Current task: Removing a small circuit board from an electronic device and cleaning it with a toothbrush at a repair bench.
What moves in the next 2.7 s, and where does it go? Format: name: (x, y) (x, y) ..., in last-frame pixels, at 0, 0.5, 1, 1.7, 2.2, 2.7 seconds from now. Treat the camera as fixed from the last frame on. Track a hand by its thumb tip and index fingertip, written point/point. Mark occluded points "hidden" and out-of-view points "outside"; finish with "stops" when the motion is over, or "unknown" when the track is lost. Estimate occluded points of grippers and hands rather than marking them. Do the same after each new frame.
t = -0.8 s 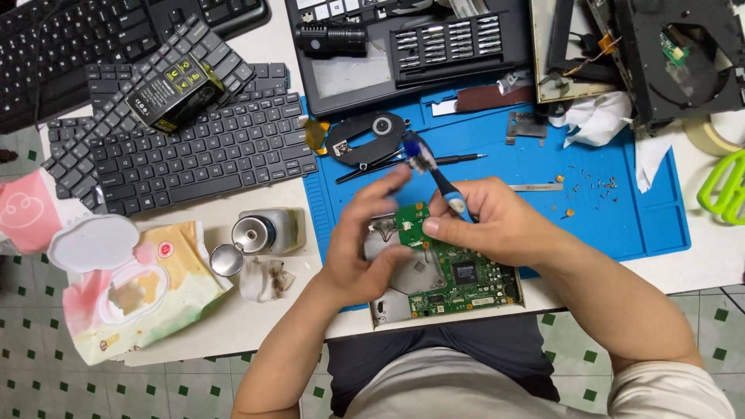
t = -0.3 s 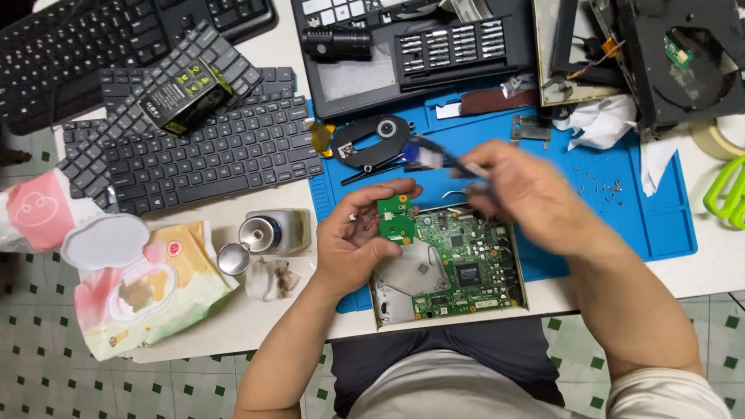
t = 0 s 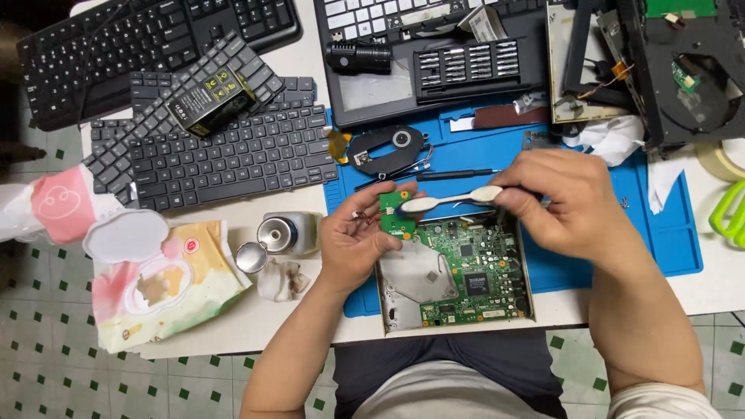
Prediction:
small green circuit board: (397, 214) (392, 213) (390, 235) (362, 352) (360, 345) (386, 351)
blue and white toothbrush: (459, 198) (458, 191) (476, 168) (599, 334) (457, 358) (466, 354)
left hand: (400, 244)/(392, 186) (397, 242)/(385, 185) (396, 264)/(384, 205) (374, 366)/(344, 348) (383, 356)/(343, 351) (403, 363)/(359, 349)
right hand: (497, 192)/(492, 193) (493, 180)/(489, 175) (525, 175)/(512, 168) (553, 347)/(549, 344) (440, 369)/(433, 358) (443, 370)/(432, 352)

